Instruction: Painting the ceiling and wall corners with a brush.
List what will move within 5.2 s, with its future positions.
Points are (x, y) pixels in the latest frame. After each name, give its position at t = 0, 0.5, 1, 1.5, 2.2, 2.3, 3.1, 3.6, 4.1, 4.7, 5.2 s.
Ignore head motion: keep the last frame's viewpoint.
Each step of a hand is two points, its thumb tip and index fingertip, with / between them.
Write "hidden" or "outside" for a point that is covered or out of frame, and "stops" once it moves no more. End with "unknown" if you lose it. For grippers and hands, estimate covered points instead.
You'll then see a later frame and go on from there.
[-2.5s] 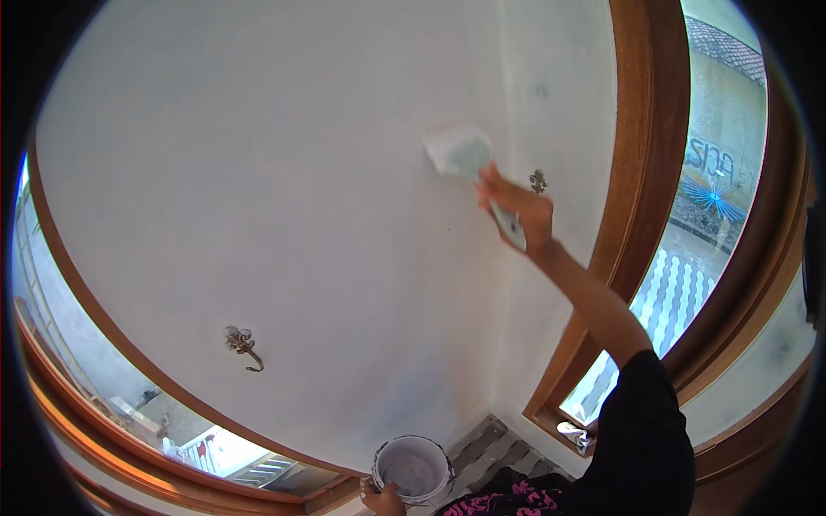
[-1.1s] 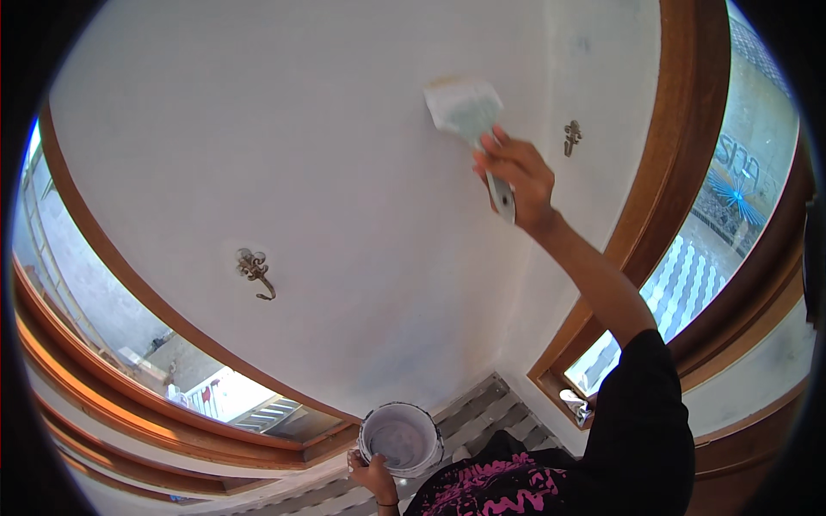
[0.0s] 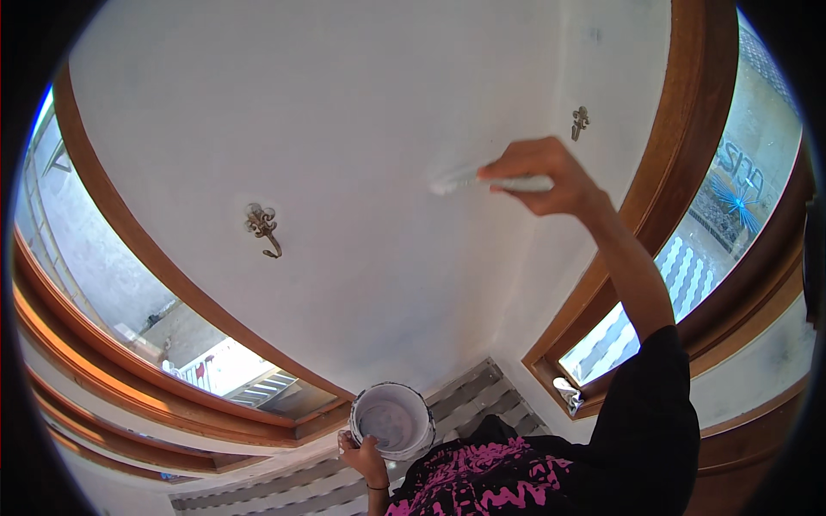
wide pale green paintbrush: (488, 181) (472, 160) (481, 269) (487, 164) (491, 242) (498, 250) (548, 276) (459, 390) (429, 386) (467, 375) (515, 338)
small paint bucket: (391, 422) (391, 430) (389, 426) (386, 429) (380, 427) (383, 423) (423, 397) (416, 393) (416, 388) (421, 385) (443, 374)
left hand: (372, 438)/(358, 437) (368, 450)/(358, 447) (369, 444)/(357, 440) (364, 448)/(355, 445) (358, 443)/(349, 437) (360, 440)/(351, 433) (401, 414)/(380, 403) (410, 411)/(373, 404) (416, 412)/(391, 406) (406, 403)/(386, 399) (418, 390)/(403, 389)
right hand: (503, 189)/(488, 175) (473, 185)/(476, 180) (492, 278)/(487, 270) (496, 174)/(484, 160) (497, 261)/(500, 257) (503, 269)/(503, 262) (557, 276)/(558, 270) (462, 386)/(461, 385) (418, 384)/(423, 382) (482, 373)/(478, 372) (533, 338)/(525, 327)

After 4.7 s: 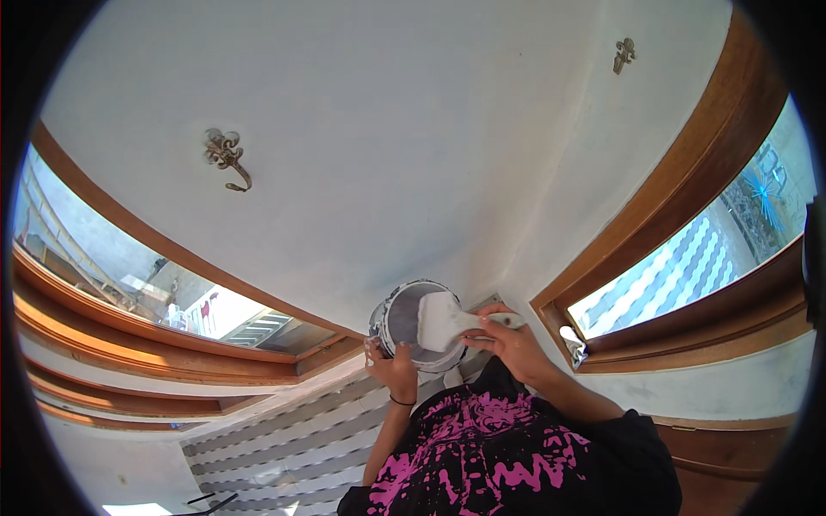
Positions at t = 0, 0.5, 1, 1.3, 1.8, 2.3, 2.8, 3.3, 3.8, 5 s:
wide pale green paintbrush: (465, 321) (522, 285) (642, 109) (586, 88) (588, 102) (556, 140) (572, 48) (565, 43) (535, 116) (529, 113)
small paint bucket: (417, 325) (441, 316) (465, 309) (465, 304) (464, 304) (464, 307) (464, 309) (457, 316) (460, 313) (466, 312)
left hand: (400, 344)/(380, 338) (411, 333)/(396, 330) (433, 323)/(416, 319) (434, 319)/(418, 312) (436, 317)/(417, 316) (437, 322)/(420, 318) (434, 320)/(418, 317) (433, 331)/(415, 327) (434, 325)/(418, 320) (441, 325)/(422, 322)
right hand: (482, 321)/(477, 319) (541, 288)/(534, 274) (657, 123)/(653, 107) (586, 106)/(595, 85) (595, 117)/(592, 105) (568, 169)/(560, 156) (581, 61)/(569, 40) (567, 65)/(571, 60) (560, 145)/(541, 124) (545, 127)/(533, 114)

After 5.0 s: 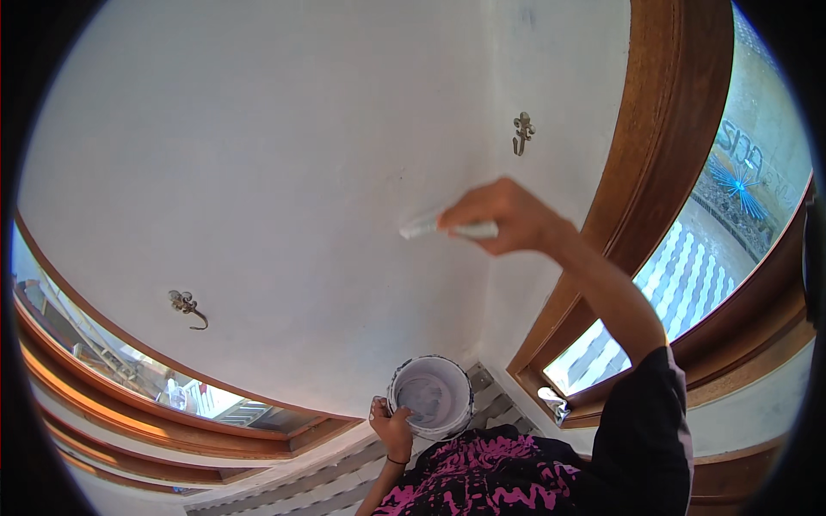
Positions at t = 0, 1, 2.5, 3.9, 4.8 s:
wide pale green paintbrush: (445, 226) (465, 258) (491, 258) (487, 226) (406, 60)
small paint bucket: (430, 397) (423, 403) (433, 402) (430, 400) (418, 425)
left hand: (407, 411)/(390, 410) (400, 417)/(385, 419) (407, 416)/(392, 413) (405, 415)/(389, 410) (395, 441)/(379, 437)
right hand: (464, 235)/(448, 228) (482, 276)/(472, 270) (503, 266)/(496, 261) (493, 228)/(496, 222) (426, 91)/(412, 71)

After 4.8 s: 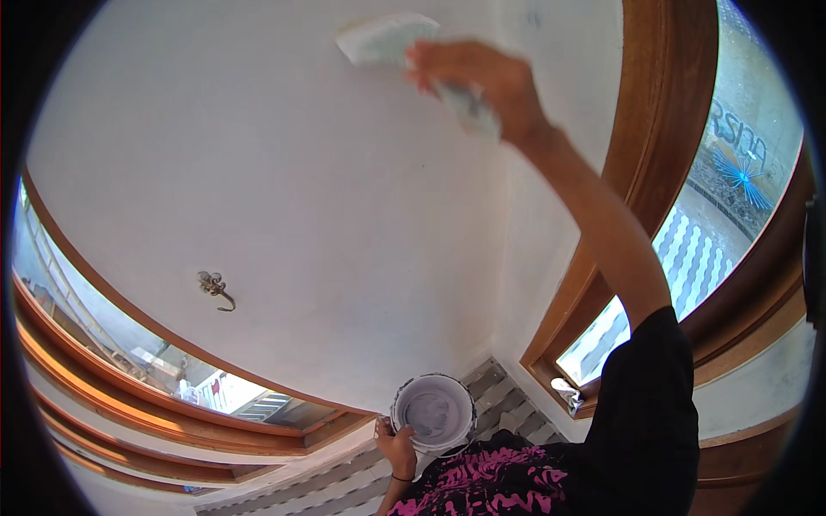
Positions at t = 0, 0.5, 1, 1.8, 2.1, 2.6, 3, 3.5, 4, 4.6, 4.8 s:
wide pale green paintbrush: (419, 64) (460, 283) (439, 182) (471, 246) (480, 274) (482, 139) (486, 237) (478, 367) (455, 383) stops
small paint bucket: (432, 413) (416, 422) (406, 425) (404, 419) (413, 413) (418, 414) (420, 410) (422, 401) (425, 394) stops
left hand: (410, 428)/(395, 425) (391, 437)/(382, 428) (383, 441)/(373, 430) (382, 435)/(371, 427) (388, 428)/(377, 419) (396, 428)/(384, 419) (396, 424)/(384, 410) (406, 415)/(384, 403) (415, 411)/(392, 401) (423, 414)/(401, 405) (426, 414)/(402, 405)
right hand: (437, 91)/(425, 74) (474, 299)/(463, 295) (454, 193)/(437, 184) (475, 264)/(476, 260) (491, 286)/(484, 278) (493, 155)/(488, 139) (494, 251)/(494, 248) (487, 360)/(489, 356) (460, 379)/(461, 379) (445, 386)/(449, 385) (444, 384)/(452, 382)

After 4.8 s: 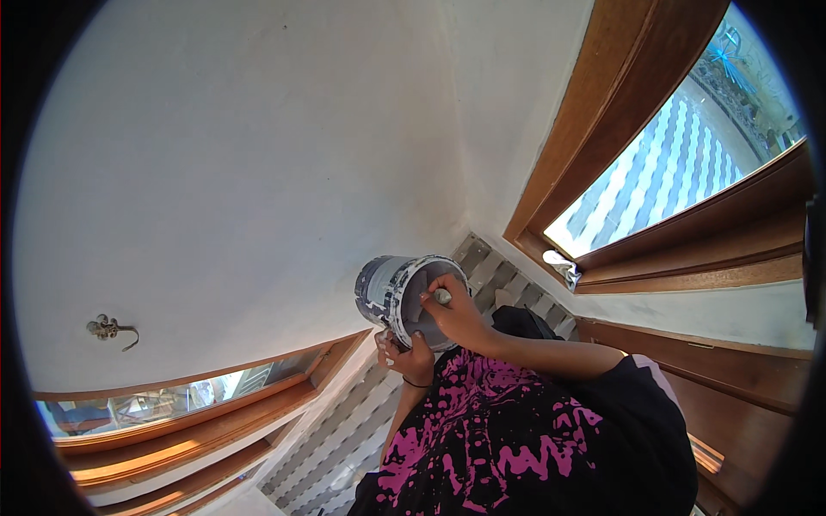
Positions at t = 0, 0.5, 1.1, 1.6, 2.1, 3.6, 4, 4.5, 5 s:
wide pale green paintbrush: (435, 298) (430, 298) (473, 281) (486, 242) (468, 15) (467, 11) (477, 71) outside (467, 93)
small paint bucket: (409, 301) (410, 297) (419, 289) (419, 281) (415, 296) (410, 301) (409, 297) (406, 304) (402, 306)
left hand: (415, 331)/(386, 328) (413, 328)/(395, 326) (402, 315)/(383, 315) (399, 307)/(382, 310) (398, 324)/(378, 325) (392, 322)/(375, 325) (390, 321)/(372, 323) (387, 327)/(369, 330) (384, 329)/(365, 330)
right hand: (425, 297)/(434, 292) (419, 303)/(426, 294) (494, 283)/(490, 266) (516, 236)/(511, 234) (508, 29)/(504, 31) (491, 4)/(492, 7) (498, 60)/(502, 68) outside (490, 81)/(494, 88)

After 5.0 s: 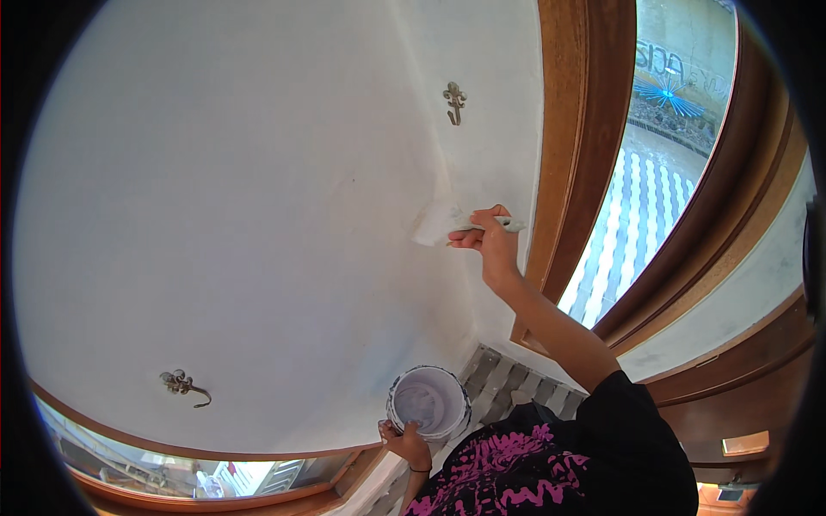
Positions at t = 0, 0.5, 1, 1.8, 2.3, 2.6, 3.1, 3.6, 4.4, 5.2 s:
wide pale green paintbrush: (462, 224) (444, 113) (452, 202) (454, 171) (442, 122) (419, 32) (459, 161) outside (508, 263) (453, 409)
left hand: (412, 425)/(395, 427) (410, 429)/(395, 434) (408, 430)/(393, 433) (414, 434)/(398, 437) (417, 429)/(401, 430) (416, 435)/(402, 439) (414, 425)/(399, 427) (419, 431)/(405, 432) (420, 421)/(398, 413) (436, 436)/(403, 433)
right hand: (477, 213)/(480, 217) (460, 100)/(461, 107) (474, 201)/(477, 210) (456, 183)/(466, 180) (446, 123)/(471, 127) (417, 43)/(441, 45) (462, 169)/(476, 160) outside (518, 258)/(507, 253) (445, 412)/(444, 407)

